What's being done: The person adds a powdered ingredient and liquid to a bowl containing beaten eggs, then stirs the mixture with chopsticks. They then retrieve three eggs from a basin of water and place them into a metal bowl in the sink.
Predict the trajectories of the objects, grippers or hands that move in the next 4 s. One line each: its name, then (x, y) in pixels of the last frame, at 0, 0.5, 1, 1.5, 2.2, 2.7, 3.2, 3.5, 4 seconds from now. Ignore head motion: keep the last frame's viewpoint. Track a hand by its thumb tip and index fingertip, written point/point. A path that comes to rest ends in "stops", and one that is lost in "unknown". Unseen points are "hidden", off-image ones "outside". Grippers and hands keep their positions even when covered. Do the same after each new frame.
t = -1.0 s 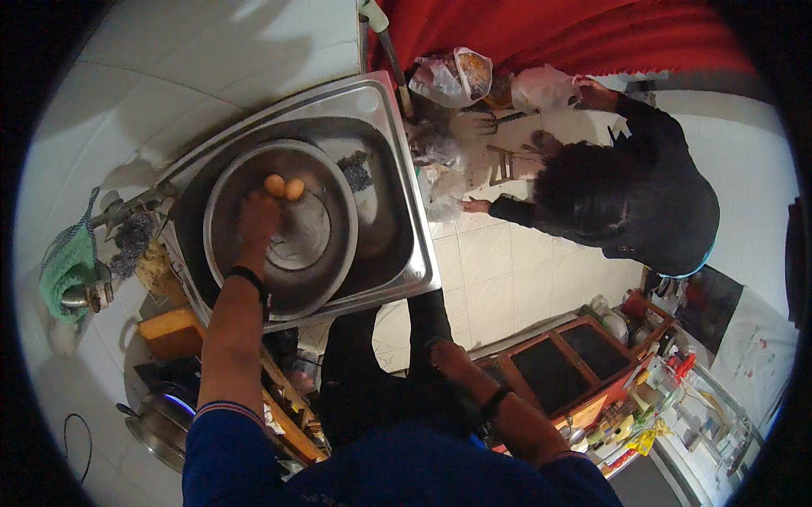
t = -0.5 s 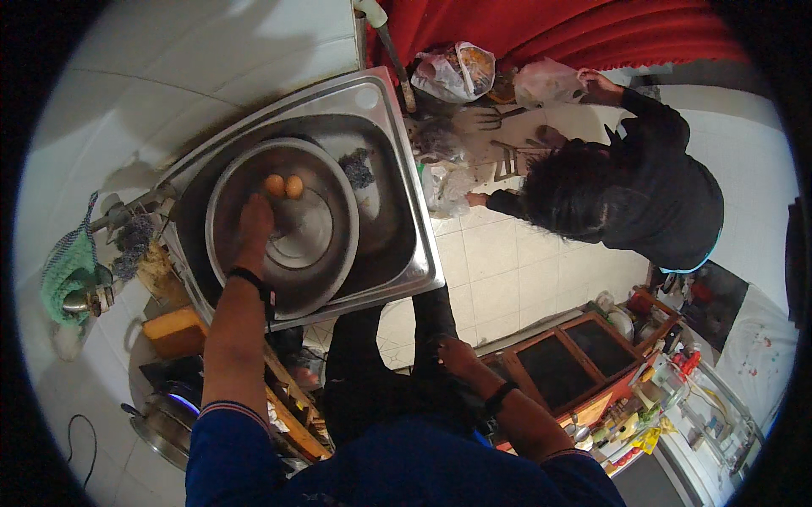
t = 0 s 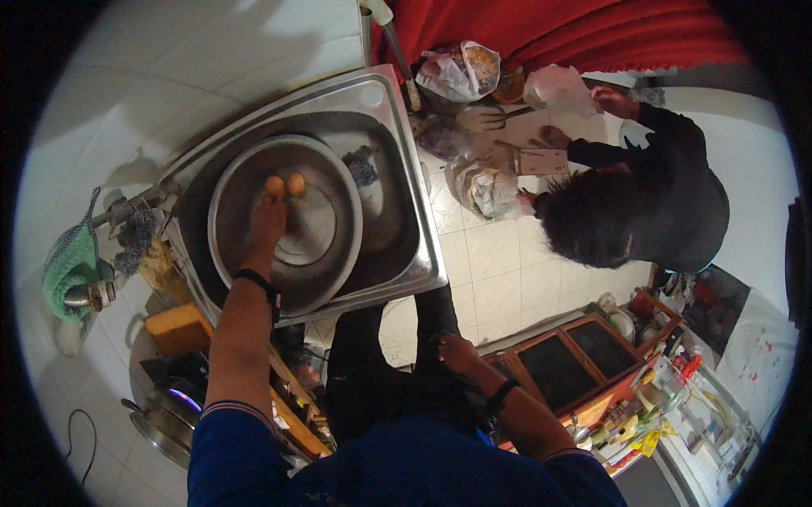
brown egg: (274, 186) (274, 186) (298, 183) (292, 182) (289, 181) (288, 185) (288, 188) (281, 179) (285, 179)
left hand: (281, 204)/(276, 199) (286, 203)/(274, 185) (312, 195)/(310, 179) (303, 189)/(299, 183) (304, 189)/(294, 180) (302, 191)/(292, 181) (296, 186)/(289, 188) (296, 185)/(290, 178) (295, 187)/(288, 181)

